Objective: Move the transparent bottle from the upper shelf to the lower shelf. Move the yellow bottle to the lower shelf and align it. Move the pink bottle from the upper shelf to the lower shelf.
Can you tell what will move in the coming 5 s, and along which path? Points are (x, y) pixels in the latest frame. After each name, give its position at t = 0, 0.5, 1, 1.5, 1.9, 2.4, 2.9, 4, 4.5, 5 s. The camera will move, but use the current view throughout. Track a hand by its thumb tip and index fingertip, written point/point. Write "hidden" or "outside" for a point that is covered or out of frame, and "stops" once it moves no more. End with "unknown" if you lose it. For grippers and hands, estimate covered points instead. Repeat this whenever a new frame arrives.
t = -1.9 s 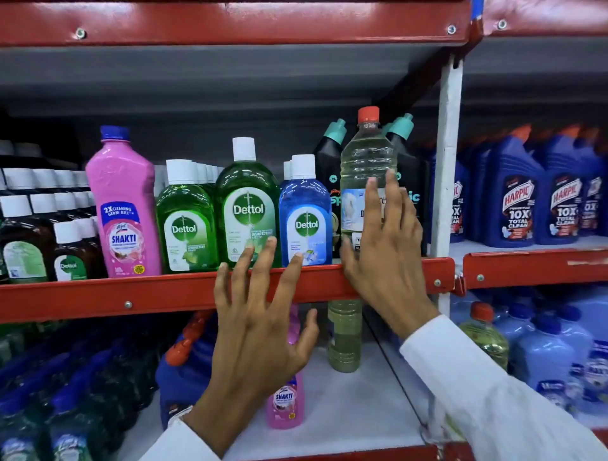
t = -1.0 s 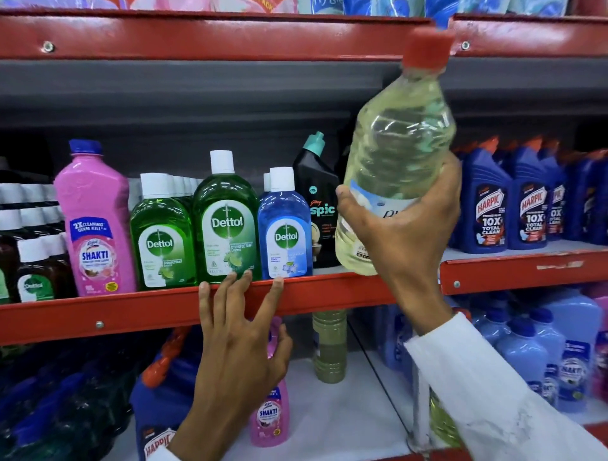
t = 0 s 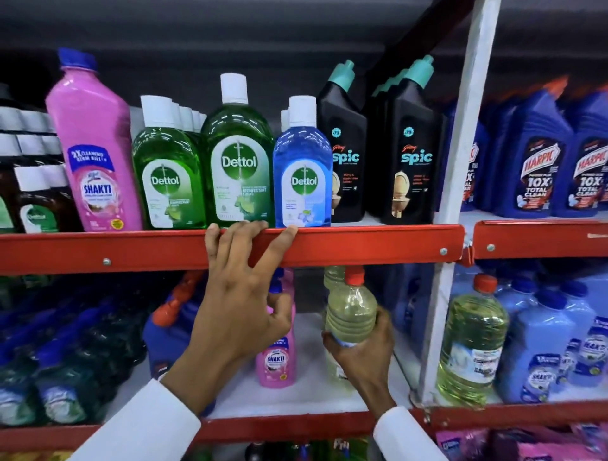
transparent pale bottle with red cap: (351, 323) (345, 313) (342, 305) stops
yellow liquid bottle with red cap: (473, 342) (473, 342) (473, 342) (476, 338) (516, 340) (395, 335) (358, 338) (356, 343) stops
pink Shakti bottle with blue cap: (95, 147) (95, 147) (95, 147) (95, 147) (95, 147) (95, 147) (95, 147) (95, 147) (79, 143) (70, 92)
left hand: (275, 292)/(287, 229) (273, 290)/(286, 225) (311, 280)/(300, 227) (327, 272)/(320, 223) (326, 273)/(319, 224) (273, 272)/(262, 224) (257, 276)/(254, 224) (136, 281)/(129, 243) (143, 285)/(126, 245) (146, 279)/(132, 238)
right hand: (323, 336)/(359, 309) (321, 318)/(358, 297) (386, 341)/(406, 318) (443, 347)/(486, 340) (464, 341)/(530, 334) (357, 357)/(404, 323) (328, 354)/(367, 328) (67, 166)/(84, 105) (44, 128)/(84, 51) outside

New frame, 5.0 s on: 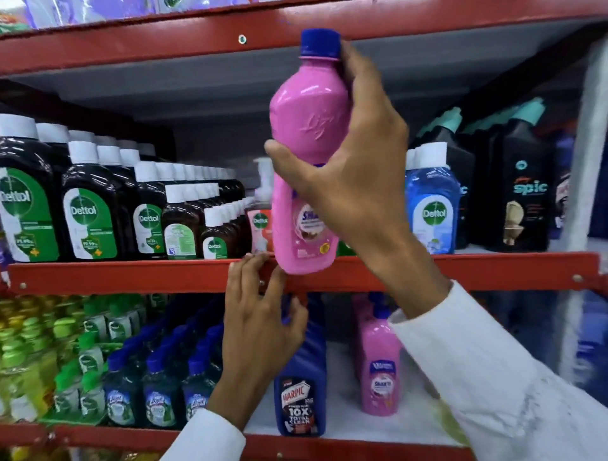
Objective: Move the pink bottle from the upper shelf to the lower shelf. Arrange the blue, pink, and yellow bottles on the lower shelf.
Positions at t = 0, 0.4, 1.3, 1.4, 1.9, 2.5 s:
pink Shakti bottle with blue cap: (309, 157) (426, 300) (387, 373) (385, 374) (390, 378) (390, 378)
left hand: (294, 298)/(283, 263) (301, 296)/(282, 256) (296, 302)/(281, 257) (297, 302)/(282, 257) (275, 411)/(258, 380) (294, 426)/(285, 396)
right hand: (269, 140)/(340, 56) (401, 295)/(463, 221) (367, 370)/(401, 329) (364, 370)/(400, 328) (330, 403)/(330, 372) (318, 426)/(318, 400)

